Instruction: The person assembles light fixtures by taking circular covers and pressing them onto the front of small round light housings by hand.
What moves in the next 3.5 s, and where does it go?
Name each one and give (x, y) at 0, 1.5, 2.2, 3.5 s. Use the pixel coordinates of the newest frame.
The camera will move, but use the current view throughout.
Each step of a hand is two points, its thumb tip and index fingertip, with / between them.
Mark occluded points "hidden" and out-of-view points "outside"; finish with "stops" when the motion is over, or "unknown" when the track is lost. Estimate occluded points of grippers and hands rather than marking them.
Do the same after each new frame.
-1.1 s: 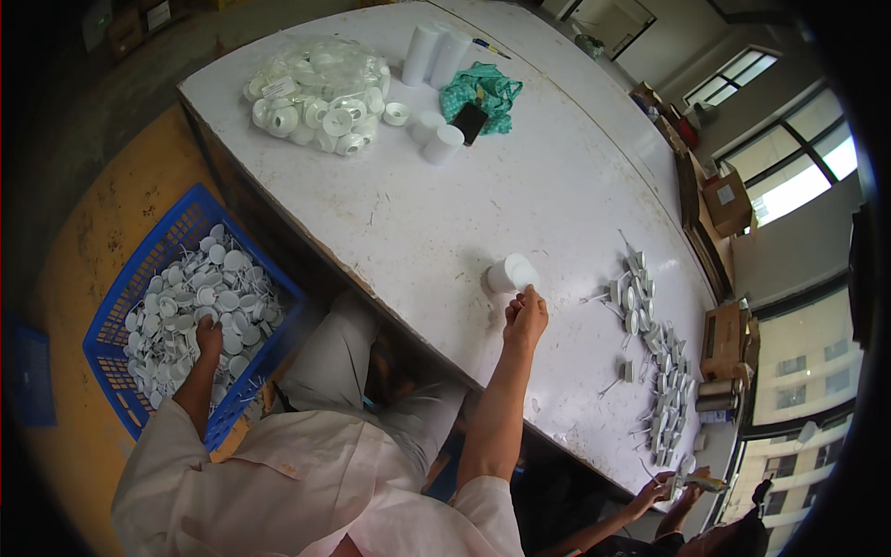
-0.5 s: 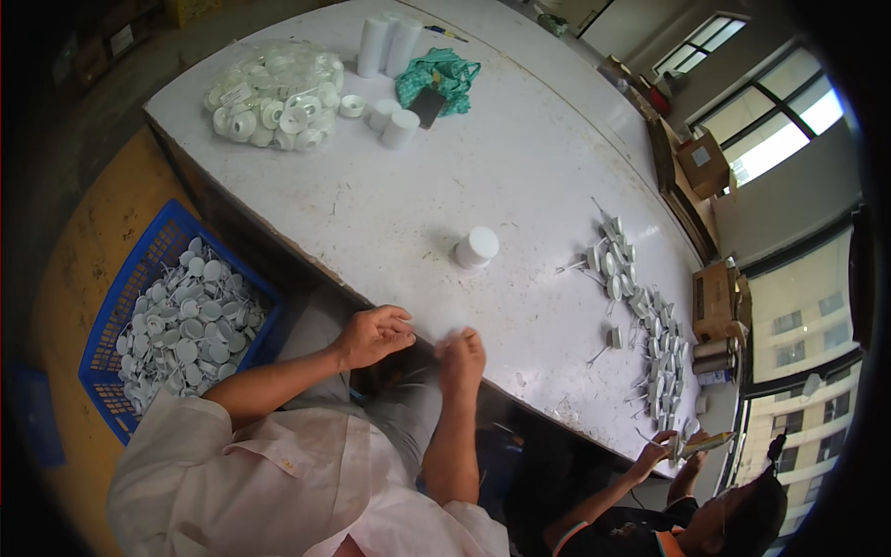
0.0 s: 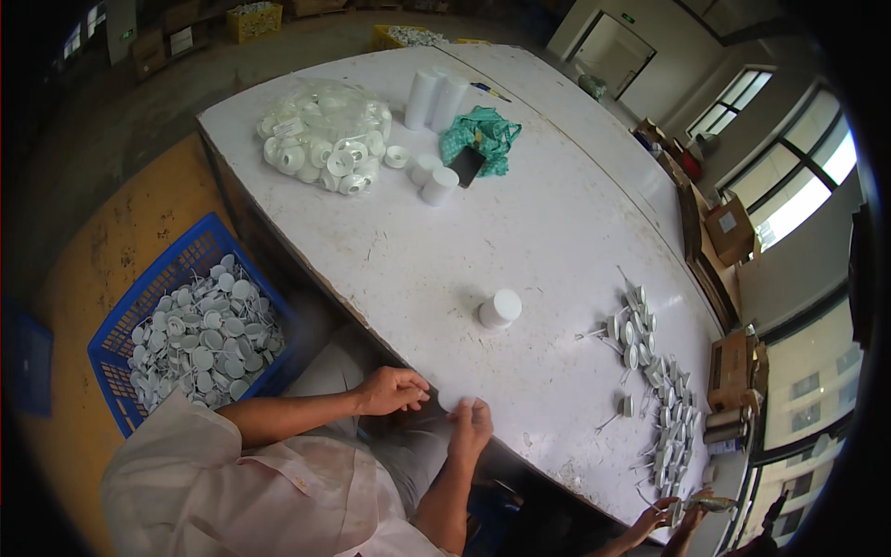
white circular cover: (455, 395) (473, 441) (485, 468) (501, 424)
round white light housing with wire: hidden (568, 420) (563, 437) (502, 428)
left hand: (423, 388)/(426, 389) (511, 406)/(530, 378) (536, 450)/(568, 416) (486, 448)/(509, 410)
right hand: (463, 400)/(462, 400) (479, 449)/(478, 443) (493, 475)/(491, 472) (507, 435)/(515, 427)

